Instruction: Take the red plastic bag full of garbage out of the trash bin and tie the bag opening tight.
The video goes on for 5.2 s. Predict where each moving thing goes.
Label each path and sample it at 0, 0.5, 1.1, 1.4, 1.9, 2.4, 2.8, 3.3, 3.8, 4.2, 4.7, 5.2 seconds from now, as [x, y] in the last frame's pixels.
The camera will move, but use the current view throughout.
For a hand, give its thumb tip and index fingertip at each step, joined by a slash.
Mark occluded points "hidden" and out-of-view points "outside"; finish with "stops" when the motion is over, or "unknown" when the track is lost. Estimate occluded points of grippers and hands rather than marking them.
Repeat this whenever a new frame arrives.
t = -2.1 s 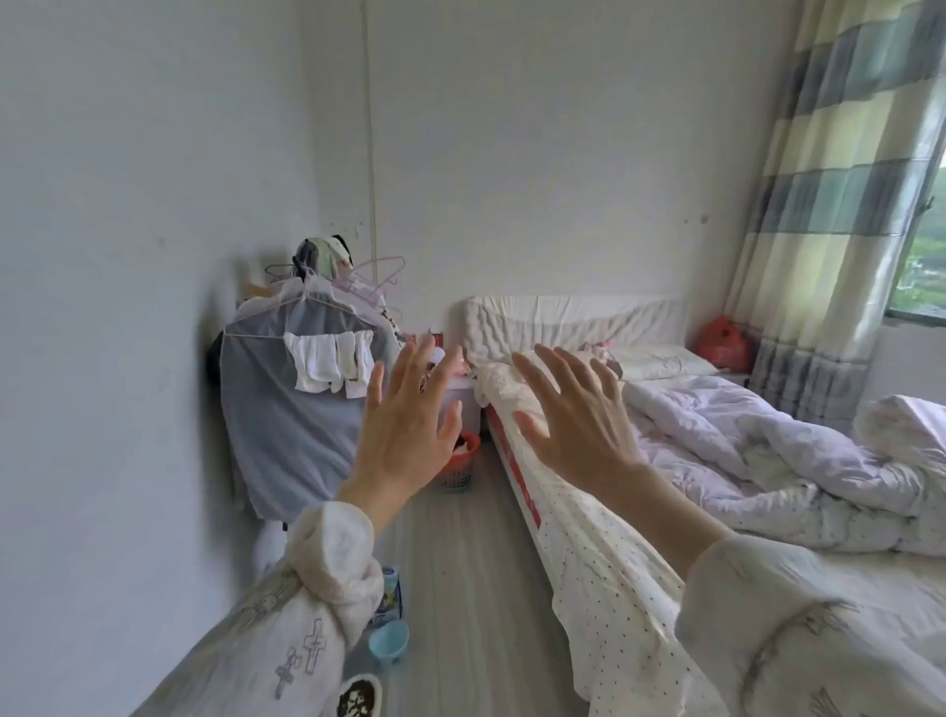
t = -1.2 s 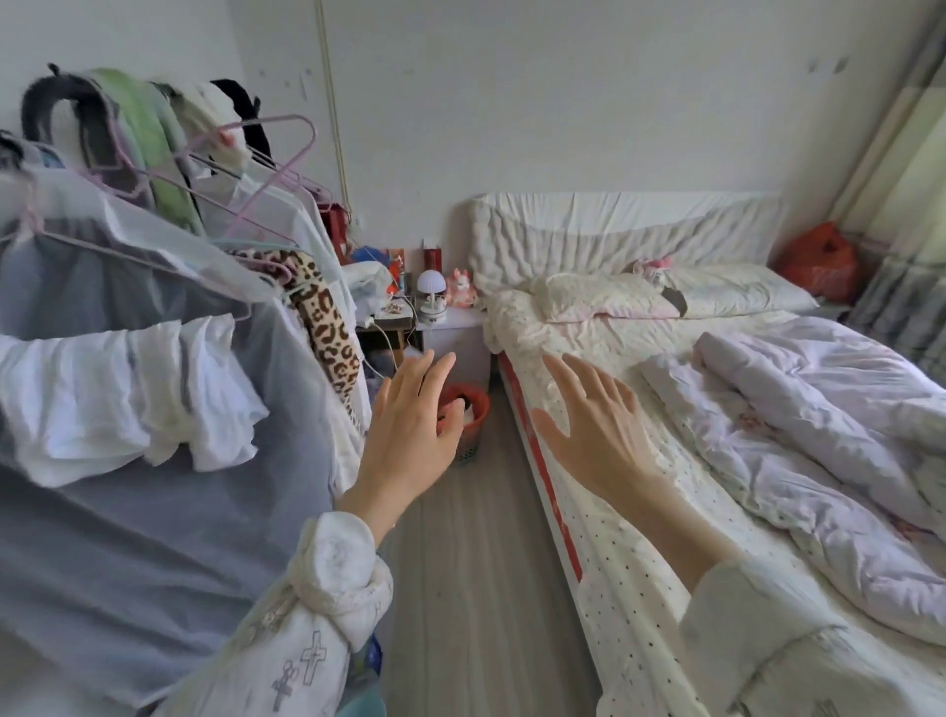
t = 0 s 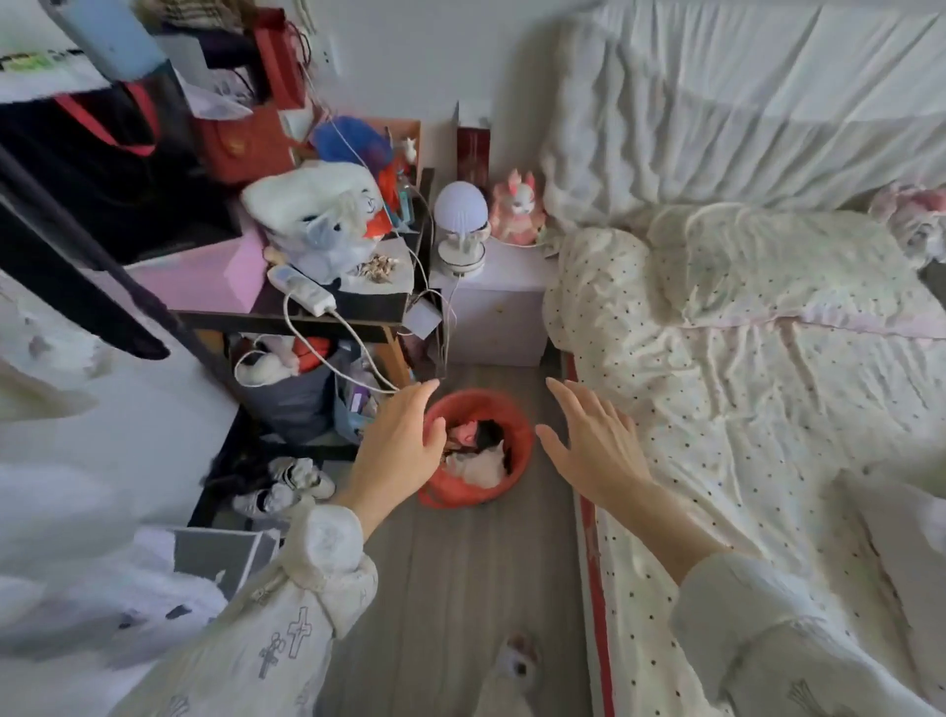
red plastic garbage bag: [476, 448] [476, 448] [476, 448] [467, 450] [465, 455] [462, 455] [468, 456] [472, 462] [467, 469] [470, 479] [472, 475] [466, 472]
teal perforated trash bin: [474, 499] [474, 499] [474, 499] [474, 499] [474, 499] [474, 499] [474, 499] [457, 454] [452, 463] [454, 469] [456, 471] [465, 467]
left hand: [442, 417]/[434, 378] [445, 469]/[445, 445] [422, 444]/[420, 427] [425, 434]/[421, 436] [440, 439]/[443, 441] [421, 431]/[419, 435] [440, 436]/[444, 435] [454, 445]/[454, 452] [440, 438]/[441, 446] [453, 443]/[456, 451] [440, 432]/[445, 426] [450, 455]/[440, 424]
right hand: [538, 422]/[551, 372] [508, 457]/[509, 435] [507, 446]/[518, 423] [503, 448]/[514, 429] [489, 456]/[497, 446] [438, 488]/[438, 481] [437, 478]/[438, 473] [516, 444]/[520, 441] [517, 442]/[512, 440] [512, 434]/[517, 429] [512, 429]/[508, 428] [508, 439]/[519, 424]

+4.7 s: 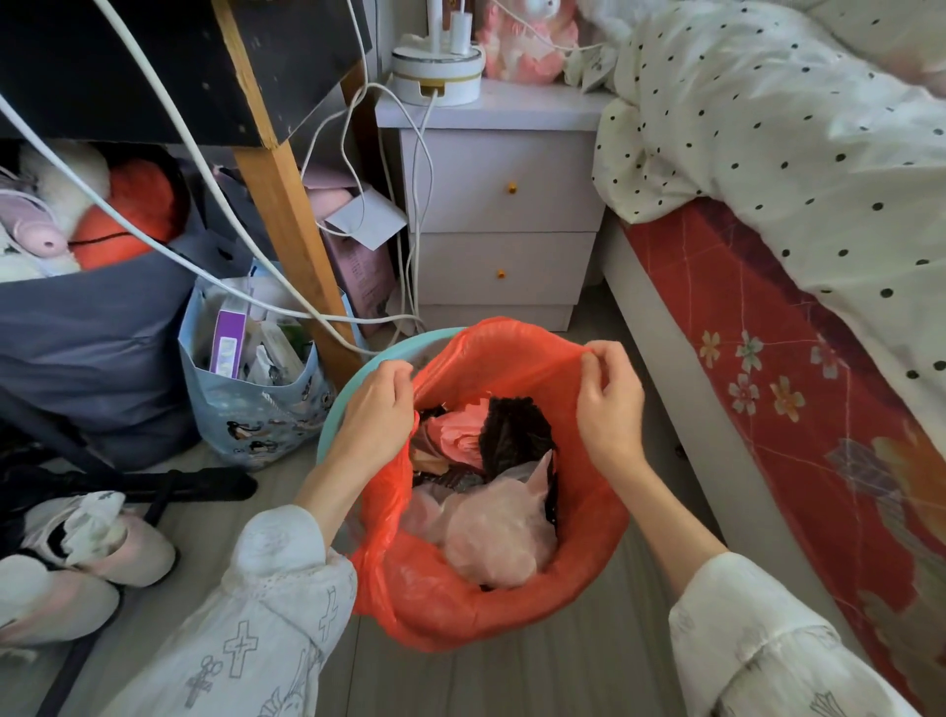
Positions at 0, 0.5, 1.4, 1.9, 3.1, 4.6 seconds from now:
red plastic garbage bag: [491, 485] [474, 481] [524, 382] [517, 370] [514, 394] [522, 365]
teal perforated trash bin: [451, 473] [475, 459] [511, 416] stops
left hand: [404, 375]/[417, 367] [432, 437]/[404, 370] [440, 416]/[428, 408] [408, 277]/[412, 290] [470, 330]/[459, 329] [431, 200]/[452, 232]
right hand: [589, 351]/[574, 353] [573, 387]/[595, 351] [636, 404]/[641, 402] [608, 296]/[591, 299] [573, 299]/[600, 325] [603, 191]/[596, 212]

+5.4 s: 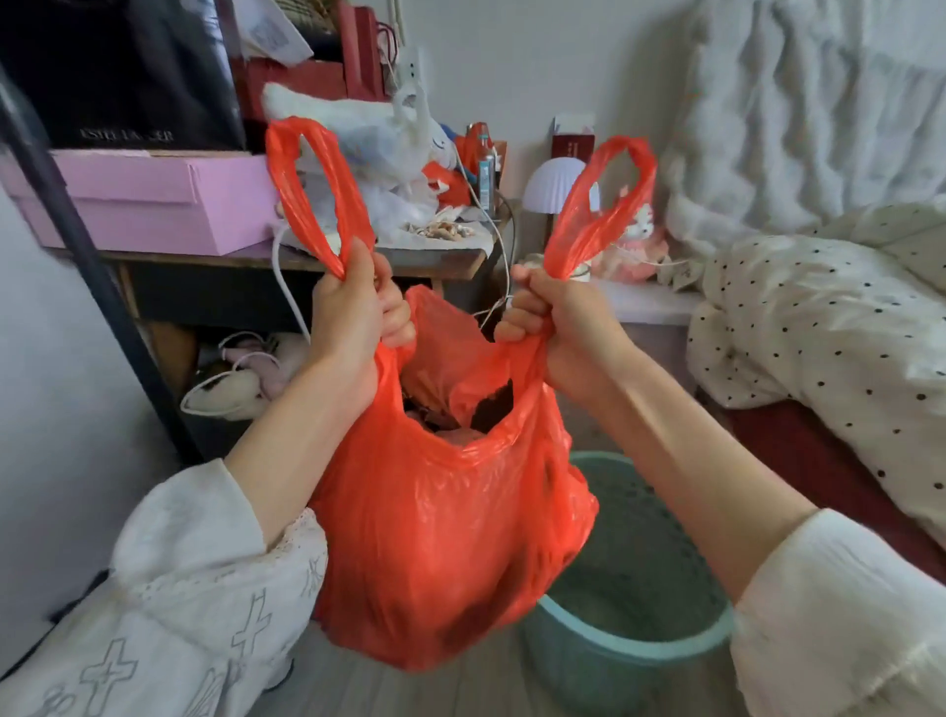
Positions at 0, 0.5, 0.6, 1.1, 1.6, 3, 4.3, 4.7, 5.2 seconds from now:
red plastic garbage bag: [443, 510] outside outside outside outside outside outside outside outside
left hand: [360, 236]/[399, 271] [292, 535]/[314, 565] [301, 564]/[323, 592] [376, 656]/[373, 643] [336, 619]/[357, 644] [408, 703]/[408, 708] [327, 638]/[330, 650] [299, 685]/[309, 689] [374, 668]/[400, 669]
right hand: [522, 278]/[519, 275] [436, 557]/[425, 563] [451, 585]/[438, 592] [458, 640]/[456, 661] [441, 631]/[446, 650] [420, 664]/[438, 678] [499, 660]/[513, 688] outside outside/[464, 712]

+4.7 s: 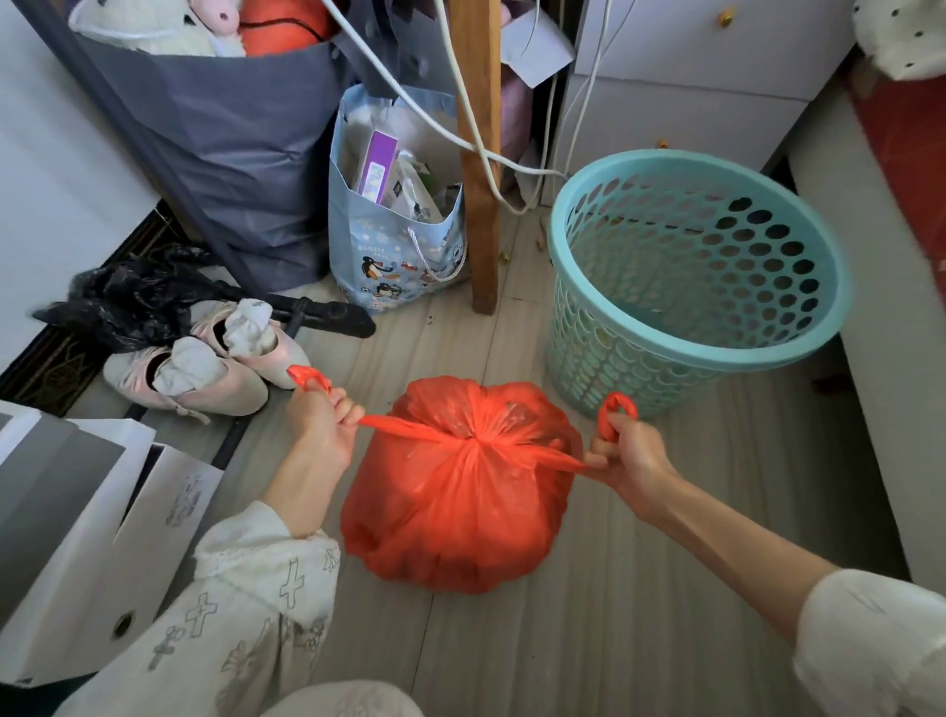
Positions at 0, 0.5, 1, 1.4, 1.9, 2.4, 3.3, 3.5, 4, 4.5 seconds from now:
red plastic garbage bag: [460, 485] [460, 484] [452, 486] [450, 504] [445, 503] [447, 497] [469, 490] [470, 494] stops
left hand: [319, 381]/[330, 383] [399, 367]/[427, 370] [345, 373]/[366, 392] [405, 343]/[398, 369] [400, 286]/[418, 304] [406, 350]/[379, 396] [470, 430]/[484, 415] [478, 430]/[485, 425] [461, 420]/[478, 427] [462, 416]/[469, 409]
right hand: [601, 421]/[613, 427] [504, 419]/[498, 406] [502, 401]/[515, 453] [464, 394]/[480, 401] [403, 417]/[412, 438] [450, 381]/[439, 422] [475, 435]/[473, 425] [486, 408]/[489, 411] [480, 415]/[470, 409] [476, 407]/[479, 391]

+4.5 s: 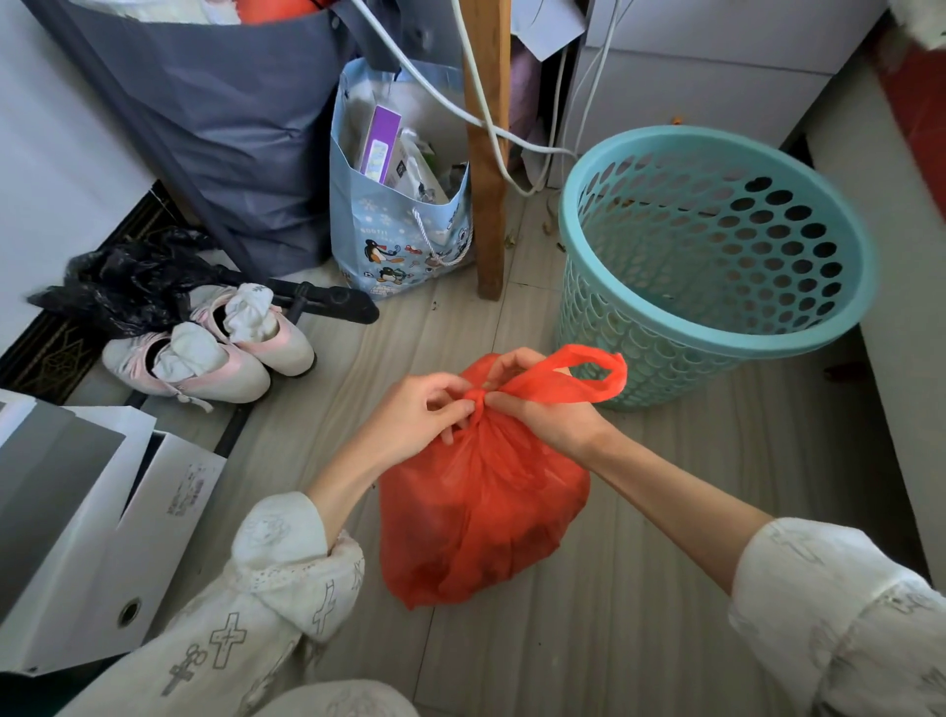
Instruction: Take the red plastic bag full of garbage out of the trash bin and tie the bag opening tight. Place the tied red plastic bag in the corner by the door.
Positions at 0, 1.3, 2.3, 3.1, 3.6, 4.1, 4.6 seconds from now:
red plastic garbage bag: [480, 488] [508, 451] hidden hidden hidden hidden hidden
left hand: [470, 405]/[477, 397] [383, 270]/[425, 262] unknown
right hand: [485, 396]/[489, 379] [527, 372]/[547, 393] unknown

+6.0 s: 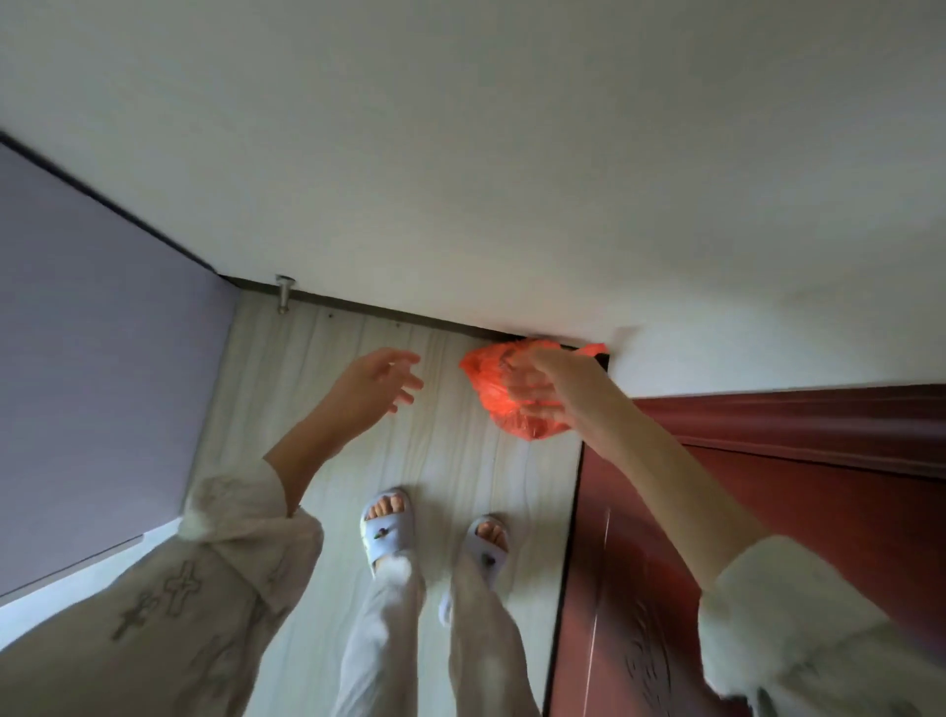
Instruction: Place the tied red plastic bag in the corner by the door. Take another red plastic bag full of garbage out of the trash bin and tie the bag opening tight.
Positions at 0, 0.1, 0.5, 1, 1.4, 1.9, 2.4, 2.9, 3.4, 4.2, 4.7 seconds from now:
left hand: [409, 360]/[423, 355] [368, 371]/[392, 362] unknown
right hand: [518, 359]/[504, 366] [495, 345]/[471, 349] unknown

